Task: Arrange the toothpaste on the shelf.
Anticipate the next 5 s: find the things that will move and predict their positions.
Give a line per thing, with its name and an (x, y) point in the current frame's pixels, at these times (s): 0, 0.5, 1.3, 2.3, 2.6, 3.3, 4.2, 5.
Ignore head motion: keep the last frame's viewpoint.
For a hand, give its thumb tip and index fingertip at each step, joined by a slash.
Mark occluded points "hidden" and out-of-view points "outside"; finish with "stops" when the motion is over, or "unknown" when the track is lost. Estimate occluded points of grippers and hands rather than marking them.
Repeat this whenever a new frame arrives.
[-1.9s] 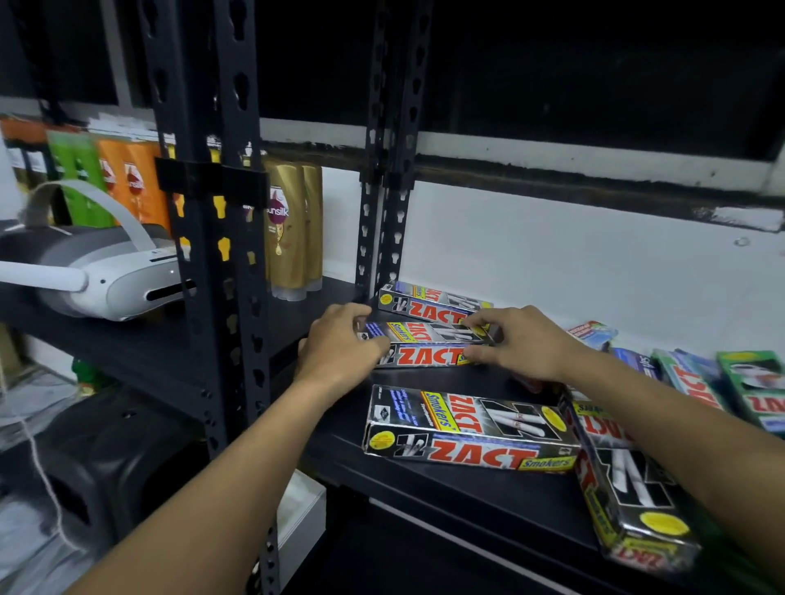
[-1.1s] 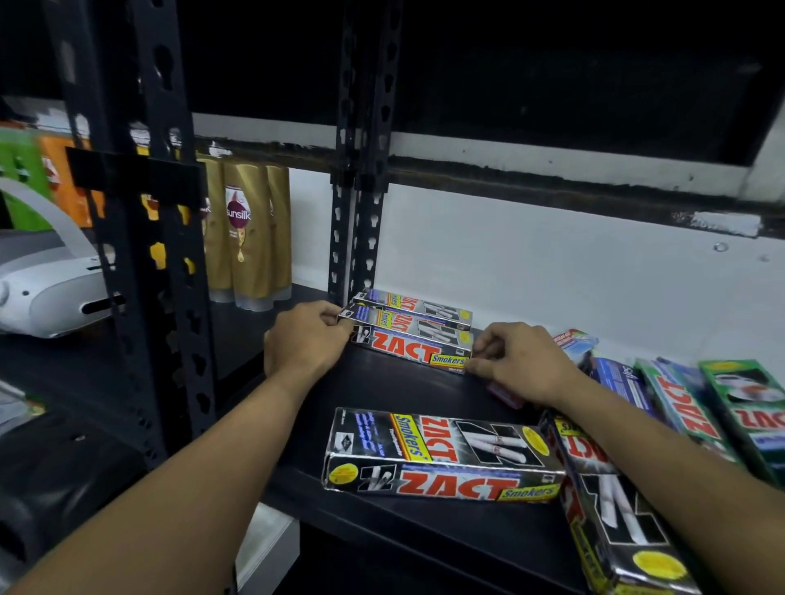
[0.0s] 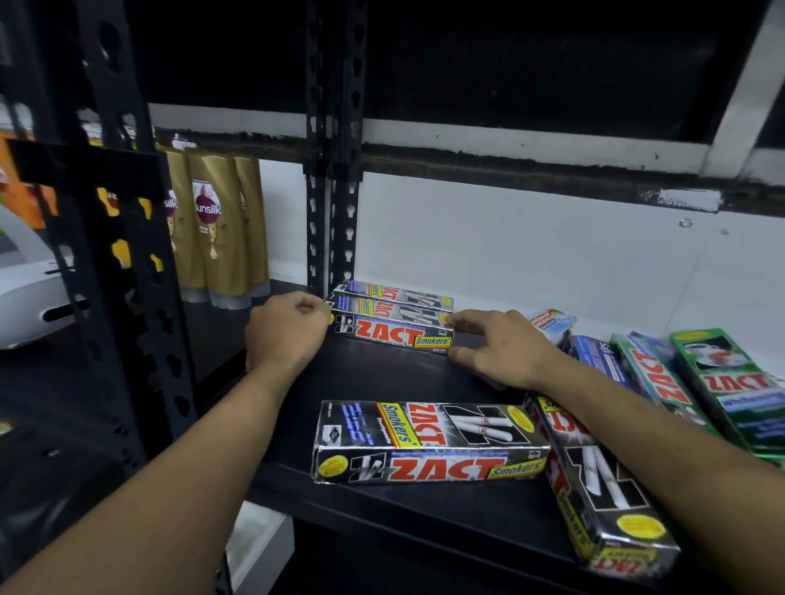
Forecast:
black ZACT Smokers toothpaste box: (429, 442) (429, 442) (429, 442) (410, 444) (386, 400) (387, 356) (381, 350) (383, 350)
left hand: (317, 302)/(326, 310) (320, 306)/(323, 301) (318, 299)/(317, 293) (326, 436)/(329, 406) (315, 381)/(315, 364) (320, 337)/(310, 315) (314, 338)/(302, 322) (315, 339)/(303, 321)
right hand: (449, 349)/(444, 319) (450, 350)/(443, 319) (505, 351)/(494, 316) (523, 477)/(511, 440) (470, 420)/(462, 401) (457, 372)/(461, 354) (460, 371)/(455, 357) (466, 370)/(455, 350)

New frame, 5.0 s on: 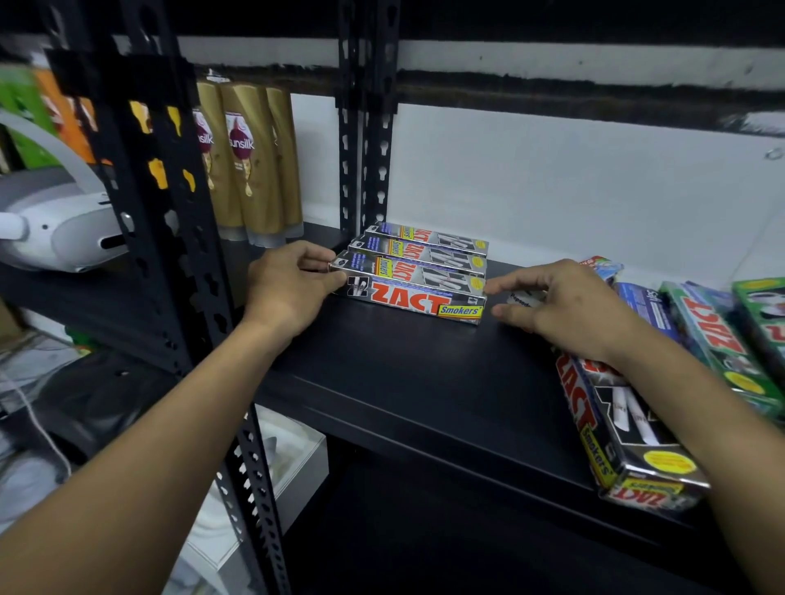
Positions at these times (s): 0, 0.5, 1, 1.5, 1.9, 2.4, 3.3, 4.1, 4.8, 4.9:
black ZACT Smokers toothpaste box: (626, 421) (626, 421) (626, 421) (662, 427) (663, 451) (571, 424) (407, 316) stops
left hand: (344, 273)/(333, 256) (344, 268)/(340, 257) (484, 333)/(465, 301) (667, 458)/(668, 426) (619, 395)/(572, 343) (506, 395)/(487, 365) (323, 272)/(337, 272) (321, 276)/(327, 276) stops
right hand: (495, 309)/(484, 289) (499, 303)/(487, 287) (737, 477)/(707, 449) outside/(753, 468) outside (718, 543)/(691, 429) (468, 350)/(494, 305) (478, 353)/(480, 342) (476, 356)/(474, 334) (477, 356)/(475, 336)

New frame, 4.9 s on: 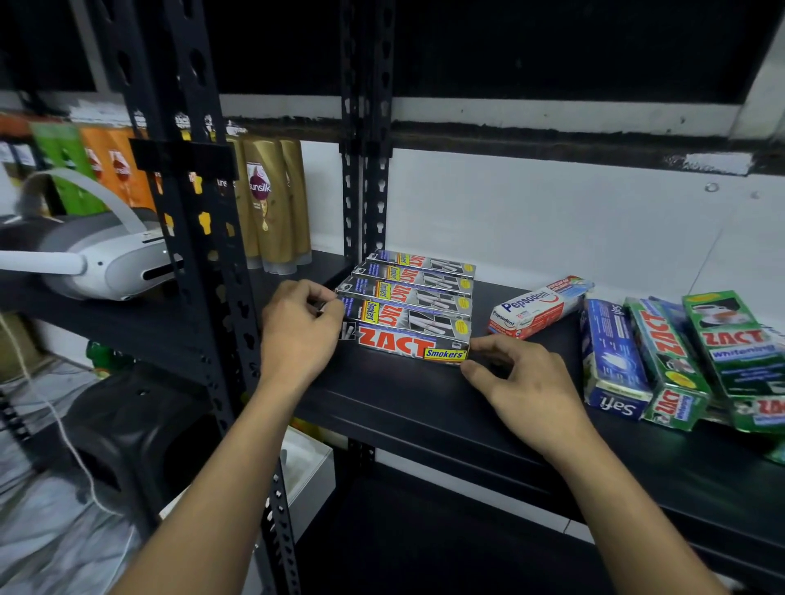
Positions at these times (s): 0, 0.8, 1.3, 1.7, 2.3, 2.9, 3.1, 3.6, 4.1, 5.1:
black ZACT Smokers toothpaste box: (402, 330) (401, 330) (379, 321) stops
green ZACT Whitening toothpaste box: (667, 361) (667, 361) (667, 361) (667, 361) (667, 361) (667, 361) (667, 361) (667, 361) (667, 361) outside
left hand: (331, 300)/(336, 303) (334, 301)/(334, 303) (466, 340)/(450, 309) (634, 384)/(629, 337) (478, 350)/(460, 315) (472, 350)/(463, 322) (470, 349)/(461, 321) (476, 345)/(462, 315) (627, 410)/(644, 363) (660, 408)/(618, 352)
right hand: (462, 364)/(461, 347) (471, 362)/(466, 343) (690, 390)/(682, 368) (696, 413)/(693, 379) (688, 428)/(690, 384) (690, 428)/(690, 382) (687, 428)/(691, 381) (686, 426)/(689, 381) (692, 417)/(683, 379) outside

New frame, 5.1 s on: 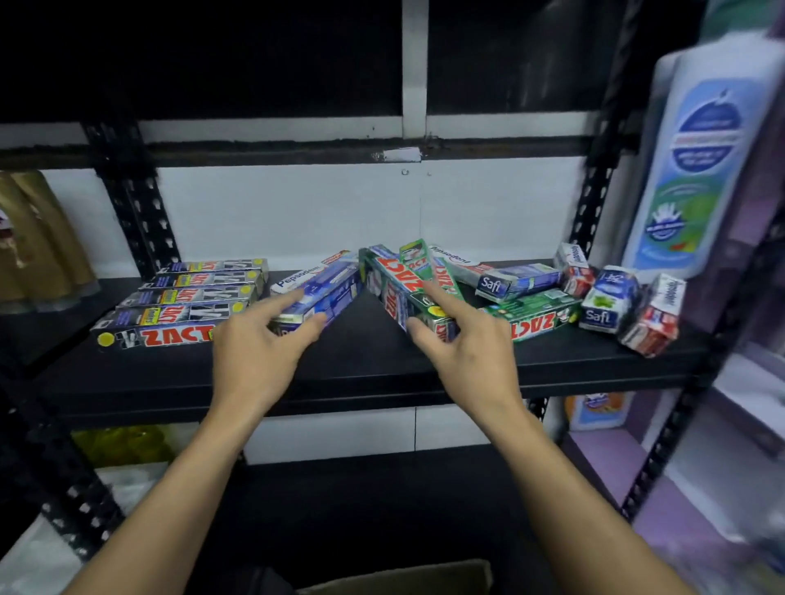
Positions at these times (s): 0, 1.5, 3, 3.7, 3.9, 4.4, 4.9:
white and red Pepsodent box: (307, 274) (307, 274) (321, 277) (324, 281) (326, 288) (312, 301) (306, 301)
white and red Pepsodent box: (654, 314) (654, 314) (656, 304) (627, 229) (541, 220) (368, 302) (374, 327)
blue Safi toothpaste box: (319, 297) (468, 279) stops
green ZACT Whitening toothpaste box: (406, 292) (543, 266) (567, 278) stops
left hand: (321, 316)/(302, 290) (529, 306)/(475, 299) (312, 294)/(302, 290) (319, 297)/(319, 284) (321, 299)/(319, 283) (302, 319)/(294, 292) (212, 306)/(212, 290)
right hand: (412, 316)/(426, 274) (533, 274)/(556, 252) (619, 321)/(640, 303) (608, 250)/(633, 224) (530, 241)/(549, 212) (355, 323)/(366, 293) (312, 296)/(315, 274)

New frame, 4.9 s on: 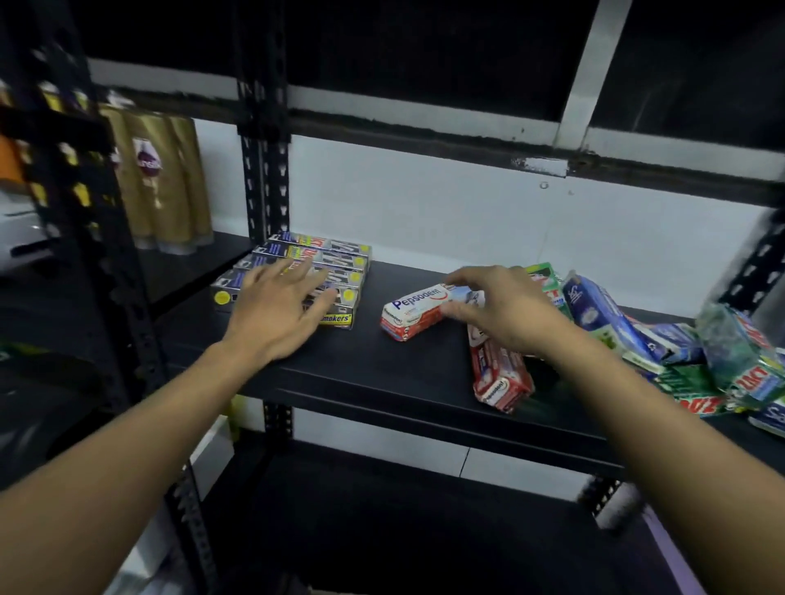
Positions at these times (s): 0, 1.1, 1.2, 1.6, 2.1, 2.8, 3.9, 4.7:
white and red Pepsodent box: (429, 308) (428, 276) (427, 275) (420, 268) (418, 266) (427, 264) stops
white and red Pepsodent box: (495, 362) (495, 362) (495, 362) (495, 362) (495, 362) (495, 362) (447, 342) (426, 306)
right hand: (440, 306)/(443, 280) (426, 284)/(421, 252) (424, 284)/(420, 255) (417, 277)/(413, 250) (411, 270)/(413, 246) (470, 343)/(475, 308) (464, 377)/(480, 341) (460, 319)/(445, 299)

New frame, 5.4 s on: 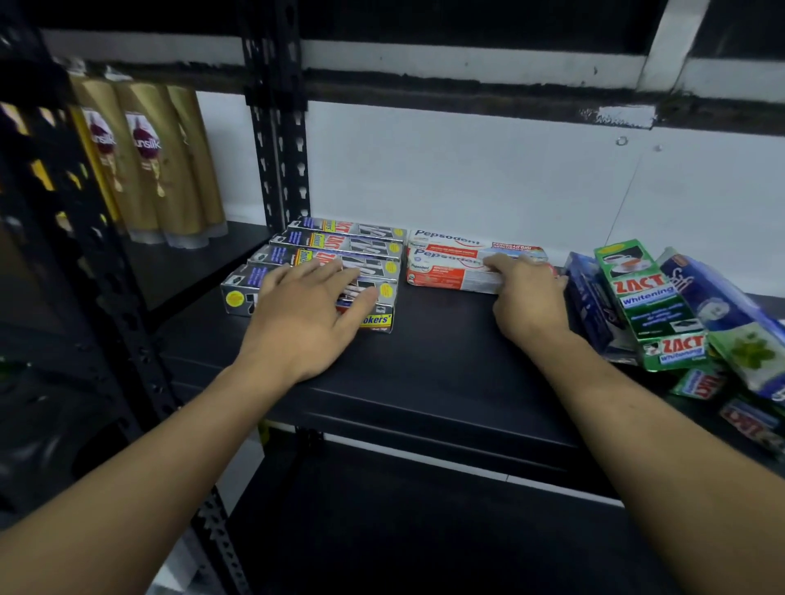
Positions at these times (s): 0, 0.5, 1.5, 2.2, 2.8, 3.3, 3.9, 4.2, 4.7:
blue Safi toothpaste box: (729, 321) (729, 321) (729, 321) (729, 321) (770, 329) outside outside outside outside
green ZACT Whitening toothpaste box: (649, 304) (649, 304) (649, 304) (649, 304) (683, 297) outside outside outside outside
left hand: (376, 289)/(360, 267) (375, 289)/(360, 265) (374, 288)/(359, 265) (563, 326)/(537, 269) (718, 322)/(675, 280) outside outside outside outside
right hand: (511, 295)/(489, 259) (497, 287)/(505, 259) (498, 280)/(539, 259) (759, 274)/(755, 245) (761, 372)/outside outside outside outside outside

